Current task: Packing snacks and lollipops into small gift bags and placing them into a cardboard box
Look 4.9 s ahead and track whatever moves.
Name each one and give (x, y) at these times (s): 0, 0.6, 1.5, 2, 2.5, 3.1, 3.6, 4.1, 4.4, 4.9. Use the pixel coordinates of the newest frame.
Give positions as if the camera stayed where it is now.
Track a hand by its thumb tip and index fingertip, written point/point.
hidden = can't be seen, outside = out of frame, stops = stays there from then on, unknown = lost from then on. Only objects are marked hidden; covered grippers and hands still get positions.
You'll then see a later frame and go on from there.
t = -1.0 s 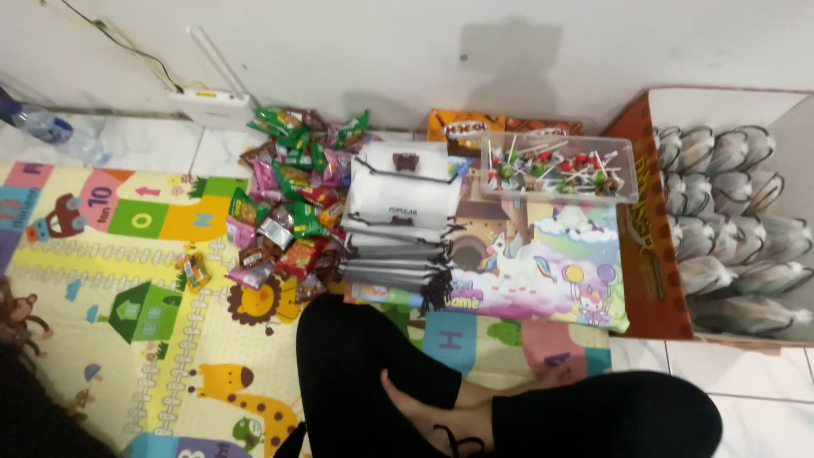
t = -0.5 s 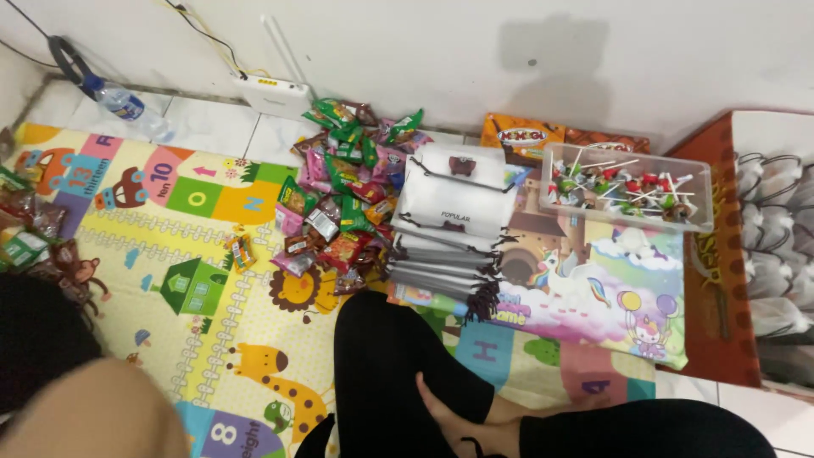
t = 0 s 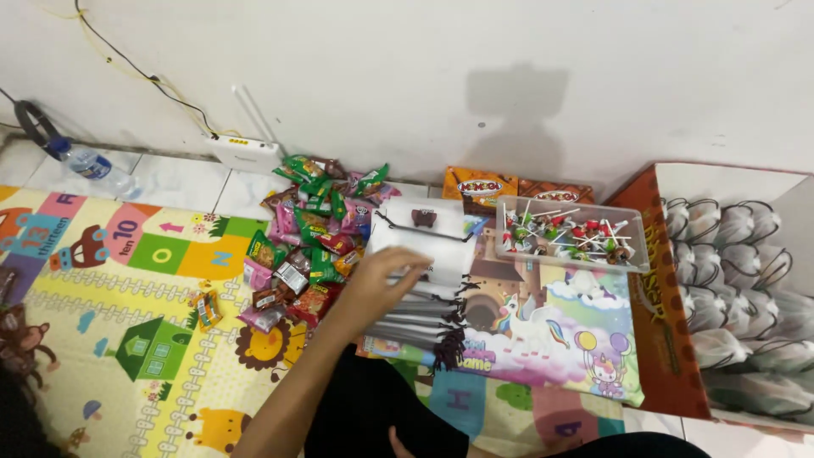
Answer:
translucent drawstring gift bag with bear print: (424, 251) (421, 253) (505, 345) (535, 336) (537, 326) (544, 324) (548, 325) (585, 314) (547, 320) (538, 316)
translucent drawstring gift bag with bear print: hidden hidden (476, 277) (469, 272) (454, 238) (422, 244) stops
left hand: (422, 276)/(433, 269) (436, 243)/(437, 240) (527, 397)/(526, 389) (491, 319)/(487, 303) (415, 232)/(424, 221) (395, 290)/(399, 288) (490, 374)/(504, 373) (479, 371)/(498, 368) (499, 391)/(515, 381) (485, 413)/(499, 397)
right hand: (583, 437)/(572, 411) (588, 333)/(575, 334) (549, 367)/(558, 332) (587, 355)/(593, 335) (589, 349)/(595, 335) (555, 350)/(557, 320) (525, 391)/(526, 338) (607, 350)/(605, 337) (573, 356)/(565, 341) (572, 352)/(553, 333)

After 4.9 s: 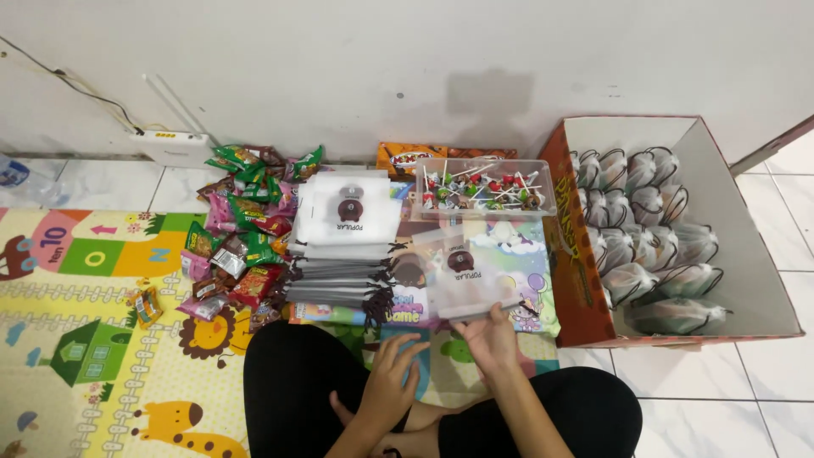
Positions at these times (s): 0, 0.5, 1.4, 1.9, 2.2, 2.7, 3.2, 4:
translucent drawstring gift bag with bear print: (464, 268) (466, 263) (456, 268) (456, 268) (456, 268) (456, 268) (454, 284) (443, 288)
green snack packet: (261, 249) (261, 249) (261, 245) (314, 320) (421, 348) (475, 378) (477, 364) (445, 386)
left hand: (416, 360)/(428, 344) (380, 370)/(393, 358) (262, 254)/(260, 258) (323, 367)/(314, 358) (369, 364)/(369, 354) (437, 318)/(440, 315) (439, 327)/(442, 322) (436, 328)/(438, 322)
right hand: (497, 297)/(481, 283) (489, 298)/(486, 283) (403, 382)/(401, 378) (354, 357)/(365, 314) (433, 354)/(437, 339) (476, 384)/(477, 376) (477, 365)/(477, 366) (444, 392)/(449, 335)

